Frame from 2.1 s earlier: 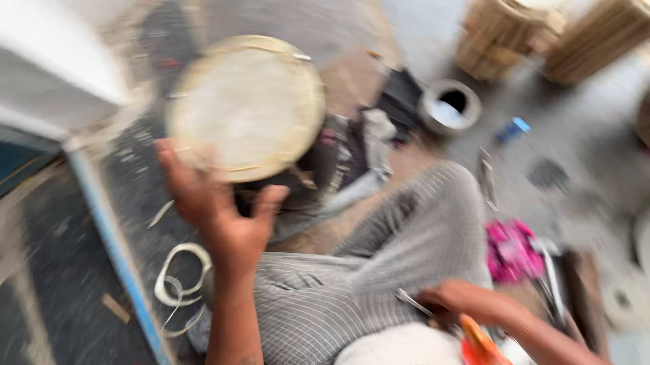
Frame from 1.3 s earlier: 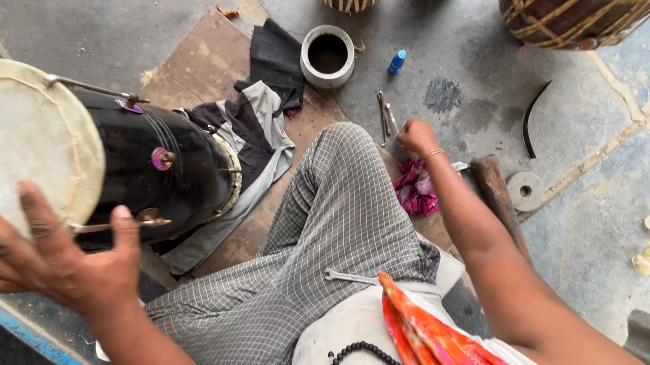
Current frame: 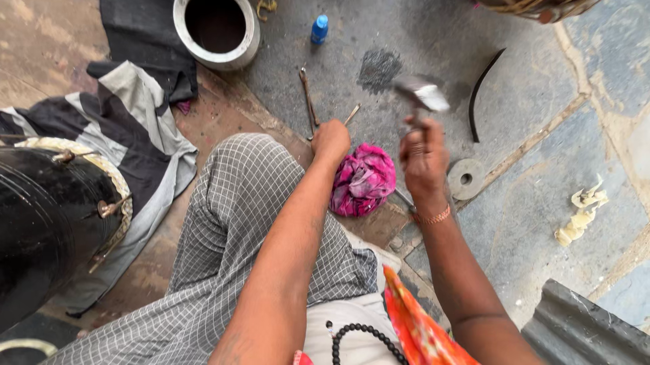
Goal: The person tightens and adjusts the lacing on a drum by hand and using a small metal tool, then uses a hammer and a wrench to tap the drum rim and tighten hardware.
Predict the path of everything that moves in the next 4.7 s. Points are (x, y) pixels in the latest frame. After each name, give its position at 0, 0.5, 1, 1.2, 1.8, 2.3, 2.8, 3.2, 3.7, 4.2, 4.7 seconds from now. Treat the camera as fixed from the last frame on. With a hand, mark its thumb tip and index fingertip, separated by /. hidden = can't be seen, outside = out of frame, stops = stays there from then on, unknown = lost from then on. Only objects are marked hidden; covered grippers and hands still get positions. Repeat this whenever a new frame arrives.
black drum with cream skin head: (53, 223) (53, 223) (53, 223) (53, 223) (53, 223) (53, 223) (53, 223) outside outside outside outside
steel hammer: (419, 112) (392, 136) (372, 219) stops
metal hook bolt: (349, 118) (349, 107) (285, 204) (200, 265) (146, 345) (142, 343) (149, 349) outside outside outside outside
left hand: (338, 132)/(338, 133) (347, 119)/(349, 132) (295, 229)/(286, 220) (216, 279)/(213, 270) (165, 344)/(161, 339) (160, 347)/(160, 342) (158, 360)/(153, 359) outside outside outside outside
right hand: (416, 136)/(408, 130) (390, 145)/(384, 150) (299, 233)/(300, 219) (249, 276)/(240, 261) (187, 345)/(182, 325) (189, 343)/(196, 320) (185, 341)/(191, 320) outside unknown

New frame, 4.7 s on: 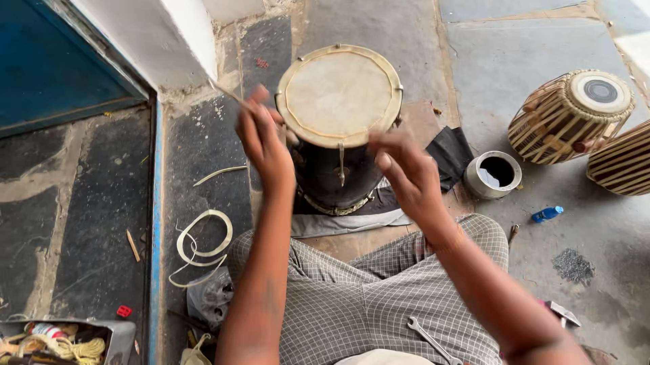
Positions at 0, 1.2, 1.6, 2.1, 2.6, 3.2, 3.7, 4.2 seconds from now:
metal hook bolt: (236, 99) (377, 225) (377, 228) (391, 229) (391, 231) (385, 220) (413, 136) (395, 137)
left hand: (260, 116)/(263, 97) (387, 231)/(390, 239) (389, 235)/(389, 239) (401, 237)/(398, 243) (403, 240)/(401, 245) (390, 234)/(389, 238) (380, 219)/(371, 202) (367, 229)/(360, 215)
right hand: (375, 154)/(369, 133) (382, 265)/(377, 252) (384, 263)/(387, 259) (383, 265)/(388, 261) (386, 269)/(398, 256) (404, 238)/(401, 236) (403, 139)/(409, 138) (389, 136)/(399, 131)

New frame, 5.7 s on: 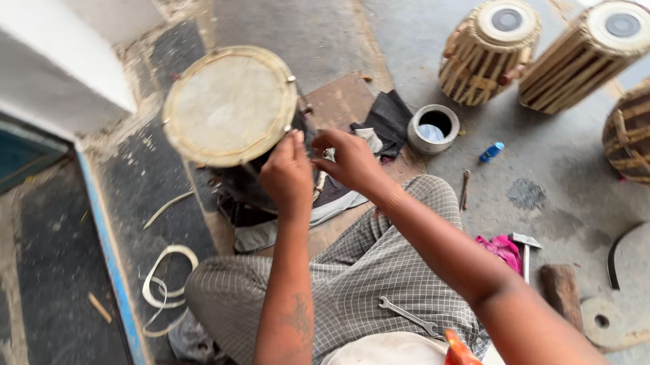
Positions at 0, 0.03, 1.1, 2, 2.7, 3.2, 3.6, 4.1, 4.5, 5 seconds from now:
steel hammer: (526, 255) (526, 255) (514, 263) (470, 179) (259, 133) (223, 126) (234, 134) (226, 130) (246, 124) (355, 127)
metal hook bolt: (295, 137) (289, 134) (281, 147) (267, 140) (272, 141) (275, 140) (278, 140) (278, 141) (273, 146) (282, 147)
left hand: (297, 131)/(293, 131) (294, 133)/(293, 134) (286, 147)/(283, 147) (273, 146)/(264, 139) (279, 147)/(270, 140) (280, 145)/(272, 139) (284, 147)/(276, 139) (283, 148)/(274, 141) (275, 149)/(268, 142) (286, 155)/(284, 151)
right hand: (317, 160)/(319, 142) (328, 160)/(330, 145) (503, 256)/(525, 251) (471, 179)/(475, 173) (302, 140)/(297, 123) (286, 132)/(275, 106) (291, 140)/(284, 116) (294, 135)/(281, 112) (314, 135)/(300, 105) (382, 138)/(379, 113)

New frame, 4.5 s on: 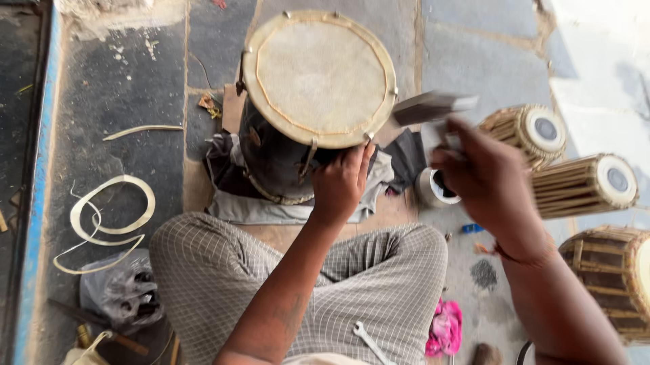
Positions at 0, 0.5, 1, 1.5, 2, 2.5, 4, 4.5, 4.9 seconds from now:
steel hammer: (443, 124) (485, 170) (463, 330) (477, 337) (501, 349) stops
metal hook bolt: (368, 141) (362, 144) (374, 147) (385, 157) stops
small metal nut: (450, 285) (450, 285) (450, 285) (455, 253) (395, 195) (388, 176) (408, 176) (414, 172) (414, 172)
left hand: (372, 147)/(365, 135) (365, 154)/(360, 149) (377, 142)/(370, 147) (387, 171)/(387, 149) (387, 171)/(406, 114) (381, 156)/(392, 131) (377, 154)/(391, 129) (374, 152)/(389, 130) (377, 148)/(397, 127)
right hand: (446, 158)/(448, 124) (472, 185)/(472, 161) (458, 331)/(469, 328) (446, 254)/(449, 251) (369, 198)/(375, 191) (354, 183)/(371, 169) (355, 183)/(376, 162) (406, 148)/(417, 162) (392, 165)/(396, 162)

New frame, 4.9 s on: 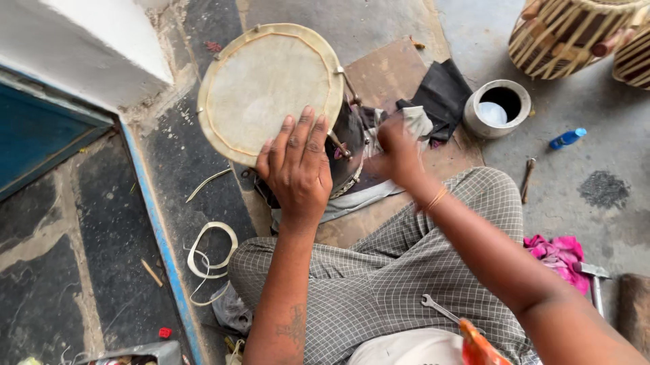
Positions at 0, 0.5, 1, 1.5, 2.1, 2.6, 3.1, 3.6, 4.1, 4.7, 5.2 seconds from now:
black drum with cream skin head: (283, 109) (283, 115) (282, 116) (287, 114) (291, 113) (287, 113) (287, 112) (248, 113) (308, 142) (336, 156) (336, 156)
steel hammer: (596, 289) (596, 289) (596, 289) (596, 289) (596, 289) (596, 289) (596, 289) (596, 289) hidden hidden (582, 263)
metal hook bolt: (527, 178) (527, 178) (527, 178) (527, 178) (527, 178) (527, 178) (527, 178) (527, 178) (527, 178) (599, 191) (561, 190)
left hand: (320, 146)/(324, 121) (321, 152)/(326, 126) (321, 148)/(324, 123) (324, 149)/(327, 119) (382, 146)/(355, 127) (369, 144)/(353, 128) (375, 146)/(351, 127) (359, 111)/(365, 72) (350, 190)/(374, 139) (501, 242)/(501, 228) (543, 201)/(537, 209)
right hand: (380, 136)/(384, 131) (410, 106)/(419, 109) (352, 163)/(365, 151) (349, 160)/(375, 143) (357, 156)/(357, 153) (351, 157)/(355, 149) (350, 162)/(358, 154) (347, 169)/(340, 156) (551, 200)/(555, 198) (605, 203)/(607, 207) (579, 273)/(601, 273)

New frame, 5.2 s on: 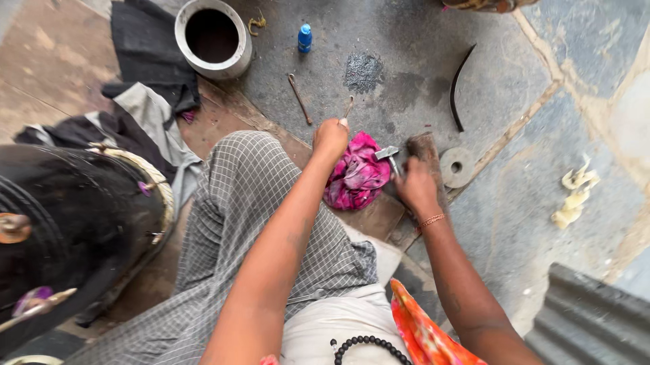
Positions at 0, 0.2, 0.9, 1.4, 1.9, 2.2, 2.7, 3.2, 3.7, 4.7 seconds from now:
black drum with cream skin head: (71, 233) (71, 233) (71, 233) (71, 233) (71, 233) (71, 233) (71, 233) (71, 233) (71, 233) outside
steel hammer: (392, 165) (394, 162) (412, 75) (414, 92) (393, 137) (402, 157) stops
metal hook bolt: (347, 112) (347, 111) (344, 107) (343, 114) (358, 105) (375, 123) (295, 184) (195, 262) (124, 294) outside
left hand: (344, 122)/(344, 131) (343, 123)/(340, 123) (334, 126)/(335, 127) (334, 129)/(337, 131) (359, 121)/(366, 130) (373, 139)/(379, 149) (320, 179)/(322, 184) (251, 227)/(259, 228) (195, 254)/(200, 249) outside
right hand: (395, 173)/(407, 164) (389, 176)/(393, 173) (403, 103)/(403, 85) (399, 116)/(410, 99) (388, 145)/(395, 136) (369, 167)/(365, 149) (302, 197)/(305, 186) (257, 251)/(252, 235) (207, 248)/(199, 233) outside

